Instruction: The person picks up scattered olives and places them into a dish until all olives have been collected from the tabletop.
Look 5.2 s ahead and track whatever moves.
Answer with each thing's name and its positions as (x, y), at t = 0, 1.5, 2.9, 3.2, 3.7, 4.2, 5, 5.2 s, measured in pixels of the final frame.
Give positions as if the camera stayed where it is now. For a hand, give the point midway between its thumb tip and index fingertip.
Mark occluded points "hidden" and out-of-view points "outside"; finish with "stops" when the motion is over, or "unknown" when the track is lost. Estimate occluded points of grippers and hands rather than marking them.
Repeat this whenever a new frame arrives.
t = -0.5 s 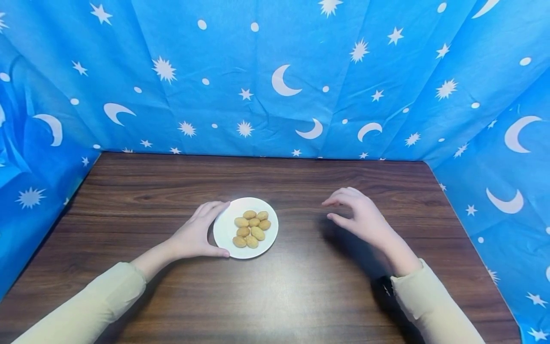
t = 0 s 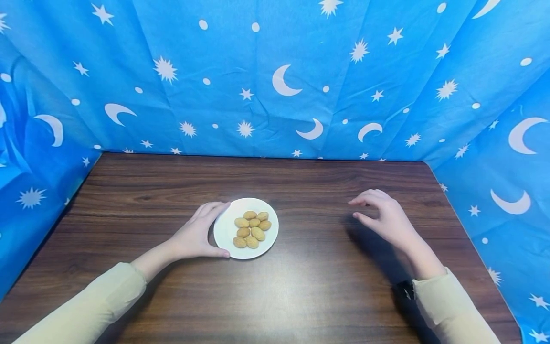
yellow olive: hidden (380, 220) (353, 208) (338, 210) (309, 209) (275, 214) (237, 220) (230, 225)
right hand: (339, 207) (363, 217) (339, 208) (324, 208) (295, 207) (261, 213) (224, 221) (218, 225)

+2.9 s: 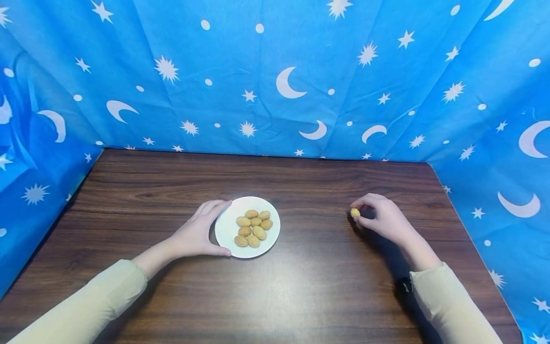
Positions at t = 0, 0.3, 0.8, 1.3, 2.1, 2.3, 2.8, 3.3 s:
yellow olive: (355, 213) (339, 215) (310, 214) (275, 219) (237, 224) (230, 229) (226, 236) (227, 236)
right hand: (340, 212) (325, 211) (296, 210) (262, 216) (225, 223) (218, 226) (215, 233) (215, 232)

